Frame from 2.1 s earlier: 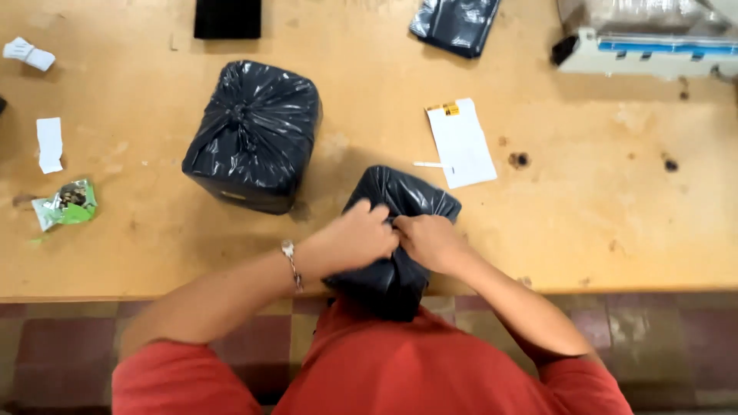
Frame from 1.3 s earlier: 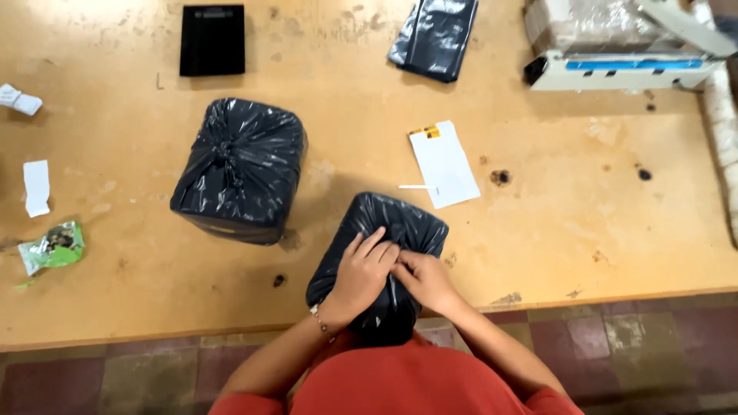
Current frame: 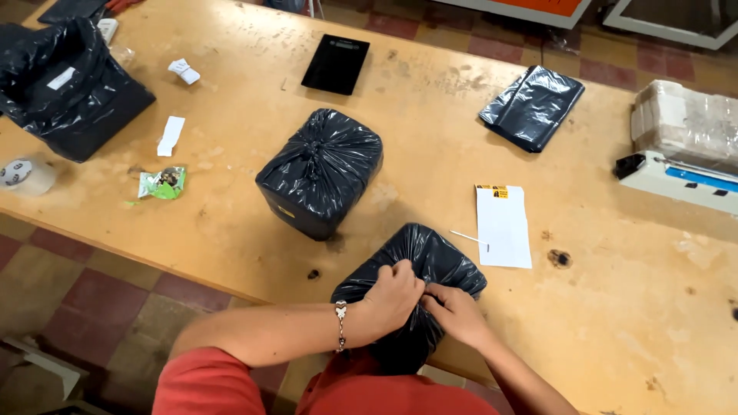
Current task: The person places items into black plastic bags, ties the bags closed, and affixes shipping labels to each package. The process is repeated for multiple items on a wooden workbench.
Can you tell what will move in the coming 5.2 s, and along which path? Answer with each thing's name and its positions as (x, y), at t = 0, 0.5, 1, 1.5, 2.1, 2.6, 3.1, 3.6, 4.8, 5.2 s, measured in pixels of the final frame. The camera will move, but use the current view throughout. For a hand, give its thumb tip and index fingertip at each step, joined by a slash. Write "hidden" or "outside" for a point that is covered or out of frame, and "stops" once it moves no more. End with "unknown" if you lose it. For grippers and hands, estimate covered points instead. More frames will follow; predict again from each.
box-shaped package in knotted black plastic bag: (409, 295) (409, 297) (413, 277) (426, 273) (425, 293) (421, 296) (412, 296) stops
left hand: (408, 294)/(407, 288) (399, 308)/(394, 304) (422, 298)/(408, 305) unknown
right hand: (425, 296)/(426, 307) (428, 302)/(418, 296) (426, 305)/(451, 299) (458, 288)/(469, 304) (453, 294)/(464, 314) (424, 303)/(415, 314) (415, 304)/(414, 309) (421, 306)/(422, 310) (431, 313)/(430, 320) (432, 308)/(432, 324)

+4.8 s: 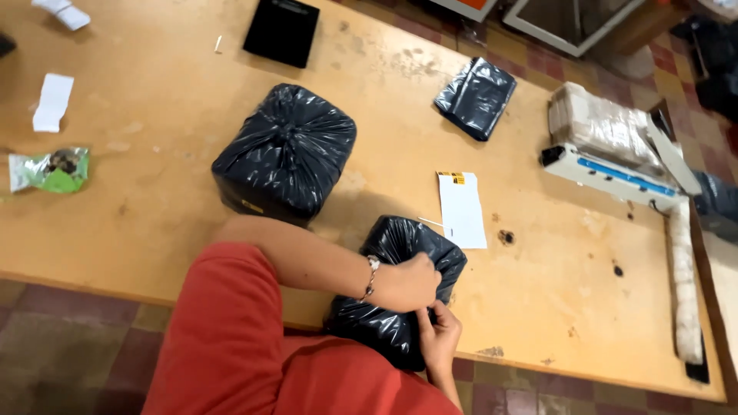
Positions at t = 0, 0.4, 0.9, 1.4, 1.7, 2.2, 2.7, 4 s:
box-shaped package in knotted black plastic bag: (398, 290) (398, 291) (399, 294) (394, 289) (397, 289) (397, 289) (390, 237) (387, 235)
left hand: (419, 297)/(418, 296) (427, 283)/(417, 283) (412, 269)/(402, 268) (436, 272)/(411, 274) (439, 261)/(417, 263) (364, 244)/(354, 240) (365, 233)/(346, 229) (334, 247)/(326, 243)
right hand: (419, 304)/(417, 310) (423, 299)/(423, 315) (418, 312)/(423, 326) (405, 305)/(421, 318) (415, 304)/(426, 319) (444, 277)/(426, 286) (430, 205)/(445, 190) (444, 262)/(432, 260)

